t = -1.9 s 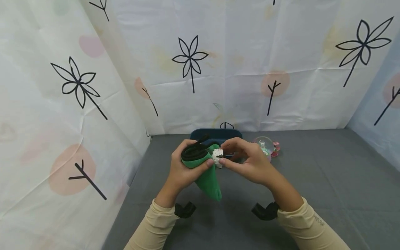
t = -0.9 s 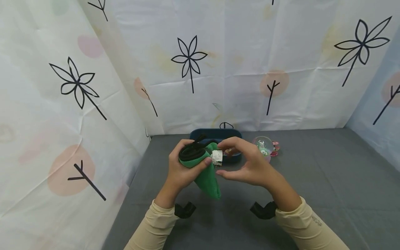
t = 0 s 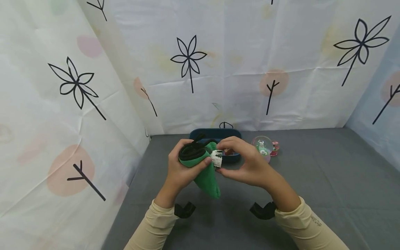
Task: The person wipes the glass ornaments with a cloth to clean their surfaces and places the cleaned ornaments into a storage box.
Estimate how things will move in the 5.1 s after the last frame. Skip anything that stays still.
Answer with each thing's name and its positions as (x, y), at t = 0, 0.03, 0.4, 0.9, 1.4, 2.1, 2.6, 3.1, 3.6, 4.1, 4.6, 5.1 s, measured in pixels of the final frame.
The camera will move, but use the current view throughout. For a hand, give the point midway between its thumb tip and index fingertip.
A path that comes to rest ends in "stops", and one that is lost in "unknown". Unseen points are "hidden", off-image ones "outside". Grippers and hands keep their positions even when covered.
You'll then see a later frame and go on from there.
small Santa snow globe with white base: (212, 157) (213, 157) (214, 156) (230, 152) (232, 151) (226, 151) (231, 151) (229, 156) (222, 155) (217, 157) (215, 158) (213, 154)
right hand: (217, 161) (217, 161) (218, 157) (227, 149) (228, 147) (220, 153) (221, 150) (220, 162) (220, 159) (218, 161) (221, 154) (219, 158)

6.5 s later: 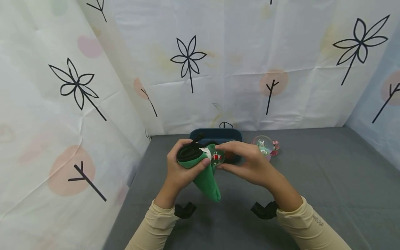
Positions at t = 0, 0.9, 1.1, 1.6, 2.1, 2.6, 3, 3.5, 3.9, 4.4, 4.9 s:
right hand: (217, 161) (217, 163) (217, 164) (216, 162) (216, 163) (216, 160) (215, 162) (217, 157) (215, 162) (215, 162) (221, 153)

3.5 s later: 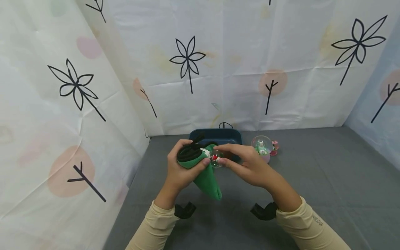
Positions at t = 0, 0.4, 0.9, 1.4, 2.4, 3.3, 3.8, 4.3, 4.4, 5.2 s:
small Santa snow globe with white base: (213, 157) (213, 156) (213, 156) (217, 151) (238, 138) (221, 139) (216, 143) (217, 145) (216, 145) (218, 150)
right hand: (217, 157) (214, 162) (215, 162) (220, 153) (240, 136) (215, 139) (212, 143) (212, 146) (212, 146) (245, 136)

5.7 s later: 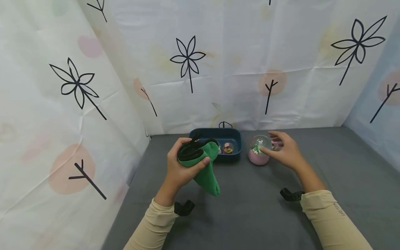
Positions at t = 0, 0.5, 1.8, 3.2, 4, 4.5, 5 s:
large snow globe with pink base: (260, 150) (259, 150) (258, 152) (255, 150) (251, 140) (229, 157) (212, 159)
right hand: (265, 141) (265, 150) (260, 159) (259, 157) (255, 149) (234, 164) (222, 162)

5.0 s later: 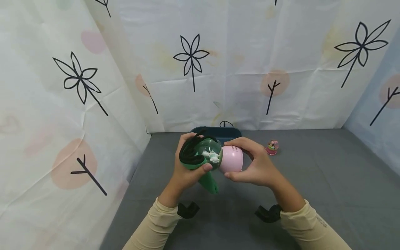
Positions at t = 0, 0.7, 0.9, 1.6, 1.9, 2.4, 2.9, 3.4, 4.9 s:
green cloth with black trim: (198, 161) (181, 159) (184, 159) (195, 155) (191, 154) (190, 154) (191, 155) stops
large snow globe with pink base: (219, 156) (206, 148) (208, 149) (213, 146) (209, 145) (207, 145) (206, 145) (208, 147) (207, 149)
left hand: (202, 149) (180, 143) (182, 147) (200, 140) (196, 139) (195, 139) (197, 141) (199, 145) (200, 145)
right hand: (225, 161) (213, 150) (214, 150) (221, 146) (217, 143) (216, 144) (217, 147) (221, 140) (219, 142)

